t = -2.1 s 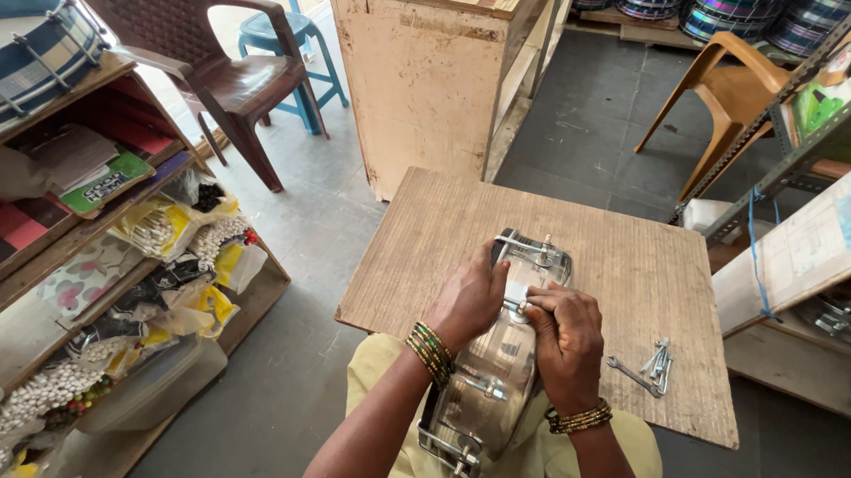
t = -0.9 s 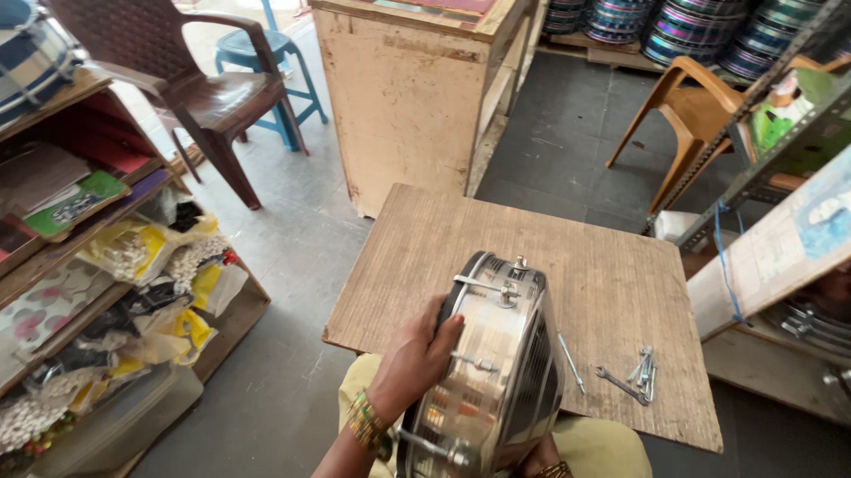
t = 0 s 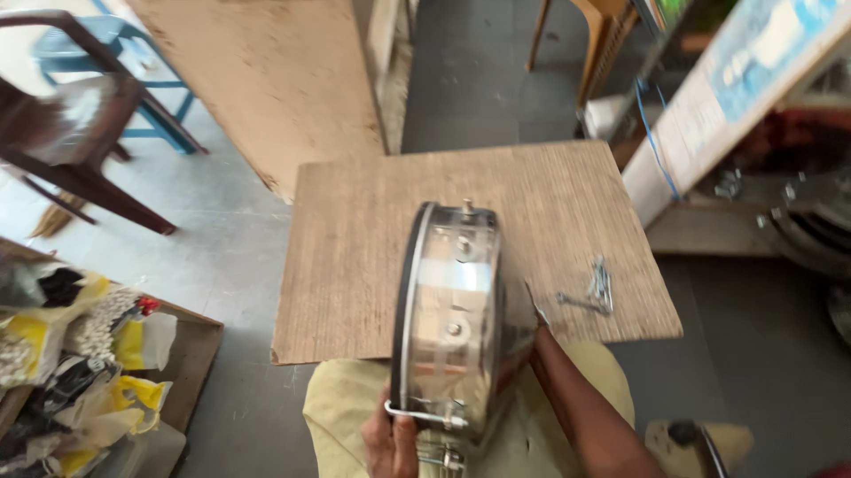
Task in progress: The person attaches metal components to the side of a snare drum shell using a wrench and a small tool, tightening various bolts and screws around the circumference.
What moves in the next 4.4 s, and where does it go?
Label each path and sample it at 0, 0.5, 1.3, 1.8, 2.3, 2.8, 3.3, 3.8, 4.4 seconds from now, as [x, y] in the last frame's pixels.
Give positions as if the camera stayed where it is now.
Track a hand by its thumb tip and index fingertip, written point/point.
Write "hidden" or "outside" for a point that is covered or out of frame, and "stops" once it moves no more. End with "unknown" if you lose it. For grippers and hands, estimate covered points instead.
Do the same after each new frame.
chrome drum with conical shell: [455, 329] [442, 319] [443, 302] [442, 303] [442, 298] [441, 296] [453, 297] [448, 304] [438, 317]
silver hooked tension bolt: hidden hidden hidden hidden [599, 319] [586, 298] [560, 257] [473, 271] [476, 276]
left hand: [403, 411]/[403, 374] [382, 377]/[373, 349] [382, 347]/[370, 324] [383, 347]/[375, 326] [396, 339]/[376, 316] [397, 337]/[376, 311] [418, 334]/[396, 302] [432, 347]/[406, 305] [430, 356]/[405, 311]
right hand: [508, 266]/[485, 266] [556, 284]/[550, 281] [601, 328]/[603, 325] [598, 298]/[607, 296] [599, 303]/[601, 295] [609, 309]/[612, 298] [584, 256]/[586, 241] [480, 265]/[483, 239] [479, 257]/[473, 230]

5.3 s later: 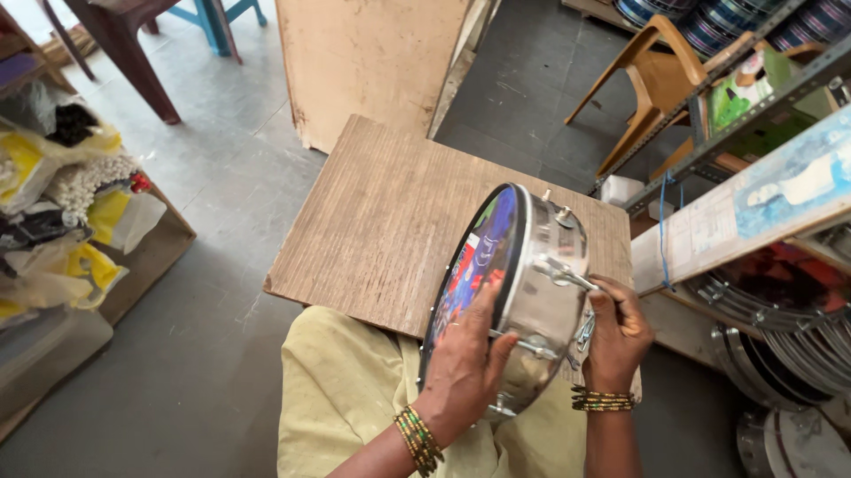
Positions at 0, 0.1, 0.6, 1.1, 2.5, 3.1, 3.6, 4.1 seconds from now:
chrome drum with conical shell: [508, 300] [508, 302] [517, 301] [538, 297] [536, 305] [535, 307] stops
silver hooked tension bolt: [574, 278] [573, 274] [554, 262] [544, 256] [549, 258] [540, 263] stops
left hand: [511, 335]/[491, 277] [522, 340]/[501, 282] [528, 343]/[499, 276] [549, 296]/[508, 217] [530, 279]/[511, 227] [524, 285]/[506, 232] [528, 290]/[508, 236] [522, 287]/[503, 233]
right hand: [591, 288]/[595, 283] [600, 286]/[600, 281] [586, 275]/[585, 265] [572, 267]/[573, 257] [575, 281]/[579, 266] [576, 270]/[586, 254] [588, 267]/[603, 241] [567, 270]/[570, 266]

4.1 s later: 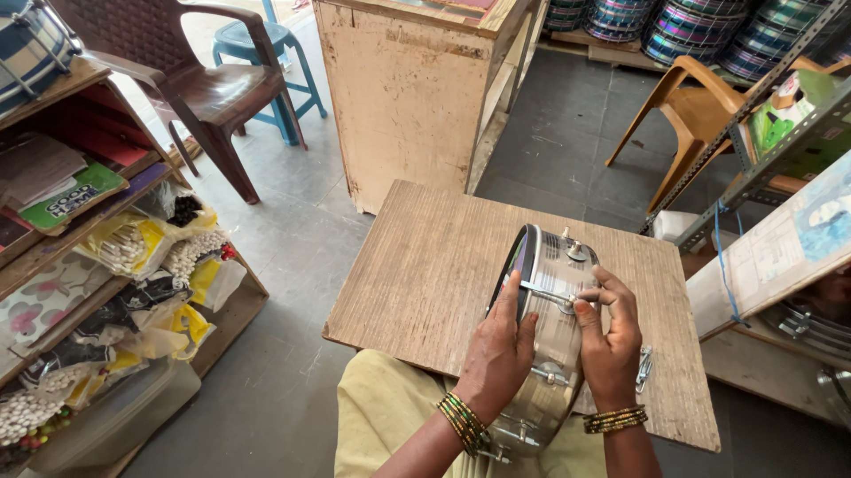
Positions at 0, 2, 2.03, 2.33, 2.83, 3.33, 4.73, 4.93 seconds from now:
chrome drum with conical shell: [543, 339] [536, 315] [537, 316] [542, 343] [543, 341] [546, 344] stops

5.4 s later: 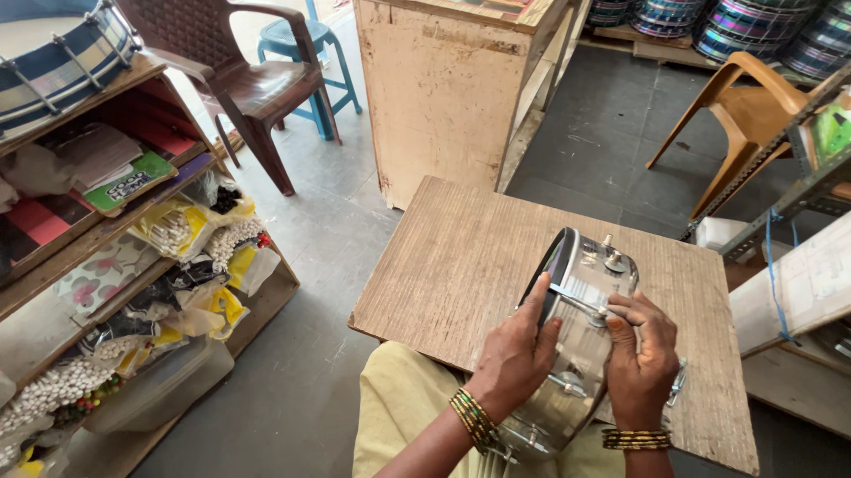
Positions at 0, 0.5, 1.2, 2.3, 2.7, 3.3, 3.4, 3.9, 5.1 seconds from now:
chrome drum with conical shell: [569, 343] [538, 354] [530, 363] [552, 316] [555, 318] [561, 314] [564, 313] [565, 319] [550, 315]
silver hooked tension bolt: [580, 301] [552, 348] [526, 360] [517, 372] [514, 378] [529, 365] [534, 362] stops
silver hooked tension bolt: hidden hidden hidden hidden [679, 376] [685, 345] [708, 326] [622, 286] [615, 289]
left hand: [555, 324]/[541, 271] [542, 291]/[518, 254] [520, 299]/[513, 279] [507, 309]/[494, 283] [504, 312]/[490, 287] [517, 306]/[506, 278] [521, 305]/[512, 276] [530, 304]/[520, 272] [528, 305]/[519, 267]
right hand: [609, 314]/[614, 314] [581, 357]/[580, 347] [549, 414]/[529, 414] [658, 388]/[655, 383] [687, 378]/[675, 364] [708, 355]/[710, 348] [730, 336]/[734, 329] [642, 281]/[655, 265] [642, 286]/[647, 275]

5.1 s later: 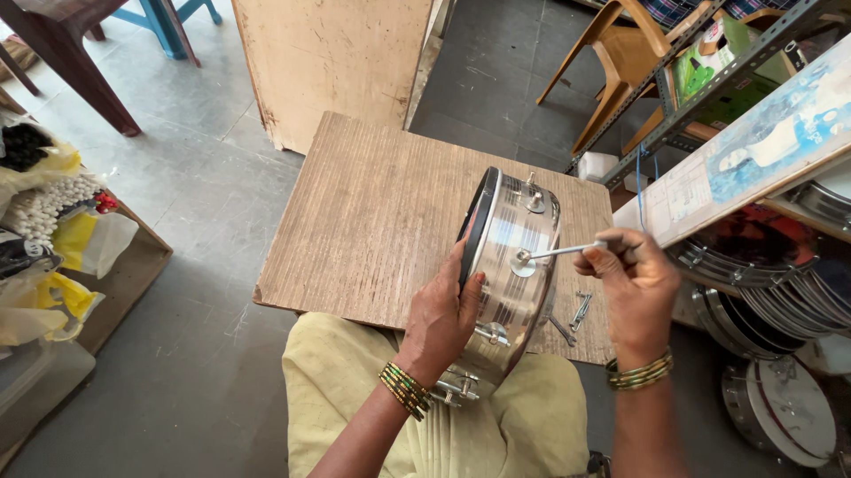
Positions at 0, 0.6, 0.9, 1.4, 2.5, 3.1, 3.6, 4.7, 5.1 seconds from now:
chrome drum with conical shell: [503, 284] [504, 288] [506, 291] [512, 289] [521, 292] [535, 298] [537, 296] stops
silver hooked tension bolt: [491, 336] [490, 337] [493, 339] [490, 343] [511, 336] [541, 347] [549, 354] [537, 353] [533, 347]
silver hooked tension bolt: [564, 251] [501, 255] [499, 252] [504, 257] [521, 251] [544, 262] [549, 264] [541, 263] [534, 259]
left hand: [478, 276]/[466, 233] [478, 279]/[450, 227] [481, 275]/[456, 223] [484, 264]/[458, 224] [499, 261]/[491, 227] [528, 275]/[521, 237] [537, 281]/[528, 238] [523, 279]/[514, 239] [517, 276]/[508, 236]
right hand: [591, 247]/[595, 235] [528, 264]/[537, 257] [522, 264]/[534, 257] [524, 283]/[545, 261] [538, 256]/[549, 250] [563, 266]/[570, 261] [578, 273]/[582, 265] [567, 280]/[573, 268] [560, 271]/[566, 263]

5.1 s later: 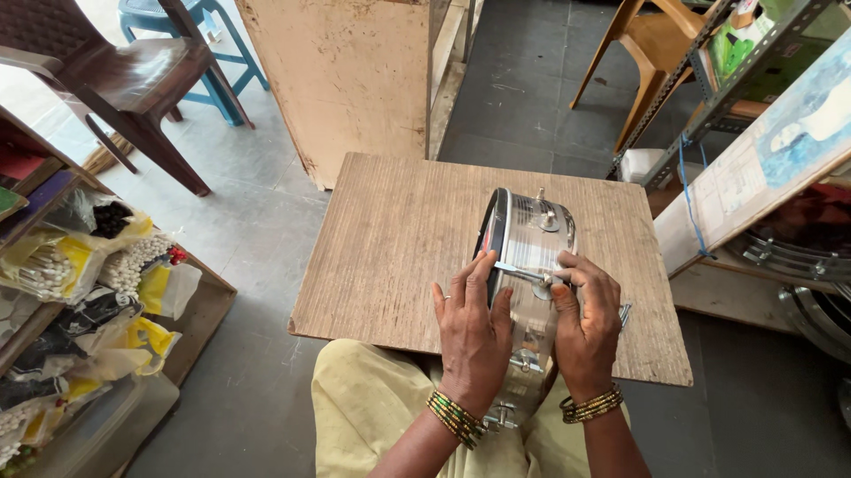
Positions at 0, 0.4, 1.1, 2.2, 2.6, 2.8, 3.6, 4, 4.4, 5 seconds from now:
chrome drum with conical shell: [521, 305] [522, 306] [533, 307] [535, 309] [533, 308] [531, 309] [536, 313] [538, 319] [538, 318] [529, 321]
silver hooked tension bolt: [525, 362] [525, 364] [536, 367] [539, 371] [536, 373] [534, 375] [534, 381] [538, 385] [538, 382] [533, 389]
silver hooked tension bolt: [525, 272] [523, 272] [536, 277] [538, 282] [533, 284] [531, 285] [534, 291] [536, 293] stops
left hand: [506, 291]/[491, 253] [505, 294]/[490, 254] [521, 294]/[496, 250] [524, 298]/[497, 253] [520, 304]/[494, 259] [519, 304]/[493, 259] [519, 309]/[495, 266] [522, 311]/[499, 270] [522, 312]/[499, 271] [519, 314]/[491, 272]
right hand: [551, 282]/[558, 274] [551, 283]/[558, 275] [564, 288]/[570, 280] [567, 292]/[574, 283] [567, 290]/[570, 284] [562, 298]/[568, 287] [567, 304]/[572, 294] [566, 307]/[574, 296] [569, 301]/[572, 295] [564, 306]/[569, 299]

